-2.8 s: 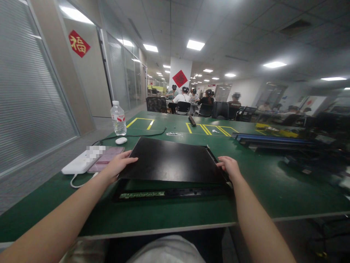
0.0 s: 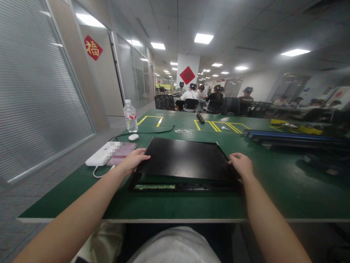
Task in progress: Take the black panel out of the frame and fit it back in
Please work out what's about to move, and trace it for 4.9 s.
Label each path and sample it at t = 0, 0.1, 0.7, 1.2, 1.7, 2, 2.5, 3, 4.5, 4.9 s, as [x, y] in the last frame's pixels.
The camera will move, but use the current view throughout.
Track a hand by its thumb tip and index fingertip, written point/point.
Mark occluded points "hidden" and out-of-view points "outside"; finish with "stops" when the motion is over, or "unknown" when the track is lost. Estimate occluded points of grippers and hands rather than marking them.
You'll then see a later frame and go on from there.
left hand: [153, 158]/[152, 152] [154, 158]/[152, 152] [155, 158]/[153, 151] [154, 159]/[153, 152] [154, 156]/[152, 151] [152, 152]/[152, 149] [150, 159]/[149, 157] [151, 161]/[148, 161] [152, 180]/[160, 163] [149, 184]/[161, 164]
right hand: [231, 158]/[229, 158] [231, 158]/[229, 158] [231, 157]/[229, 158] [231, 158]/[229, 158] [230, 159]/[228, 159] [230, 159]/[228, 159] [230, 159]/[227, 158] [230, 159]/[227, 158] [225, 162]/[219, 159] [224, 162]/[219, 159]

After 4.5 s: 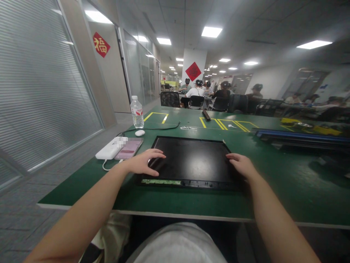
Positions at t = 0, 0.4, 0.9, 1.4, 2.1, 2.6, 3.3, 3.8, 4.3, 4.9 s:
left hand: [157, 175]/[166, 159] [155, 178]/[167, 160] [155, 176]/[168, 162] [159, 163]/[162, 155] [149, 156]/[155, 152] [150, 156]/[157, 152] [150, 156]/[157, 151] [150, 156]/[156, 148] [149, 156]/[157, 149] [152, 154]/[157, 143]
right hand: [231, 161]/[225, 157] [231, 161]/[225, 157] [232, 160]/[226, 158] [235, 159]/[231, 156] [237, 164]/[232, 161] [237, 165]/[232, 161] [234, 164]/[231, 161] [236, 165]/[231, 161] stops

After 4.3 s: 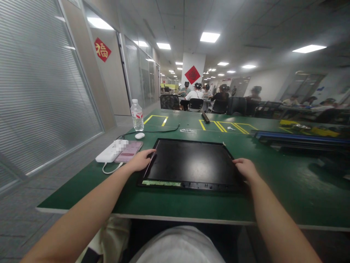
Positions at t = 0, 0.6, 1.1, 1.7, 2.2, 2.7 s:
black flat panel: [190, 161] [191, 157] [191, 157] [191, 158] [190, 156] [189, 152]
left hand: [149, 159]/[157, 151] [152, 157]/[157, 146] [158, 155]/[155, 146] [159, 156]/[158, 147] [158, 155]/[157, 147] [158, 149]/[159, 138]
right hand: [237, 166]/[231, 163] [237, 167]/[232, 163] [238, 167]/[232, 163] [238, 166]/[232, 163] [236, 167]/[230, 162] [233, 159]/[233, 154]

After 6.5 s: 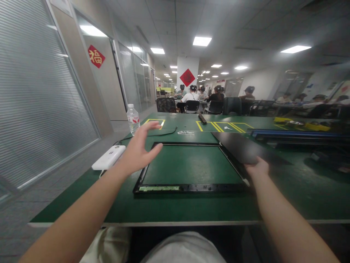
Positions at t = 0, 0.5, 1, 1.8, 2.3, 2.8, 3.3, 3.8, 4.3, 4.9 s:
black flat panel: [244, 148] [243, 147] [239, 140] [195, 150] [184, 150] [186, 151] [186, 155] [187, 155] [188, 156] [188, 158]
left hand: [159, 146]/[156, 127] [162, 167]/[164, 159] [160, 159]/[162, 155] [151, 148]/[156, 145] [146, 147]/[149, 140] [150, 149]/[153, 141] [152, 151]/[153, 144] [153, 153]/[155, 145] [155, 155]/[154, 150] [157, 157]/[157, 152]
right hand: [255, 156]/[254, 151] [251, 155]/[253, 151] [250, 152]/[258, 152] [239, 153]/[238, 150] [232, 156]/[226, 153] [236, 155]/[234, 149] [234, 155]/[232, 152] [235, 155]/[233, 153] [235, 156]/[234, 155] [233, 158]/[232, 159]

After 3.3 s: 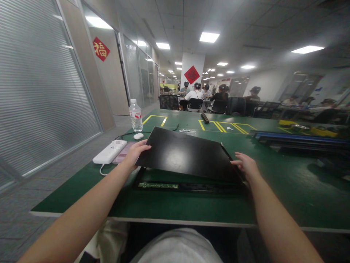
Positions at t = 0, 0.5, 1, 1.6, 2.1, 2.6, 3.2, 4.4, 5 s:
left hand: [153, 148]/[154, 141] [153, 150]/[155, 142] [156, 152]/[155, 147] [157, 154]/[158, 149] [158, 155]/[157, 150] [158, 155]/[158, 150] [155, 154]/[155, 148] [157, 155]/[153, 152] [156, 159]/[154, 158]
right hand: [236, 156]/[234, 153] [236, 156]/[234, 154] [237, 157]/[235, 157] [234, 159]/[233, 160] [235, 160]/[233, 162] [235, 162]/[234, 163] [236, 162]/[234, 158] stops

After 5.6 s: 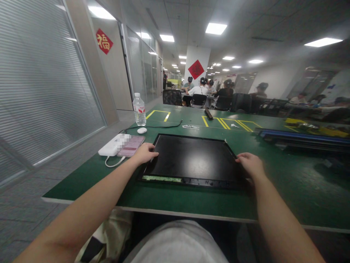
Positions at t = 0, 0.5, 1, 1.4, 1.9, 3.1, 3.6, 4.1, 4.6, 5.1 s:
left hand: [159, 154]/[157, 153] [159, 155]/[159, 150] [162, 159]/[163, 149] [160, 171]/[167, 155] [156, 174]/[169, 156] [161, 160]/[162, 152] [153, 153]/[158, 151] stops
right hand: [240, 159]/[237, 157] [240, 159]/[237, 157] [238, 158]/[235, 156] [228, 162]/[223, 155] [229, 162]/[223, 156] [236, 160]/[231, 156] [239, 165]/[232, 159] stops

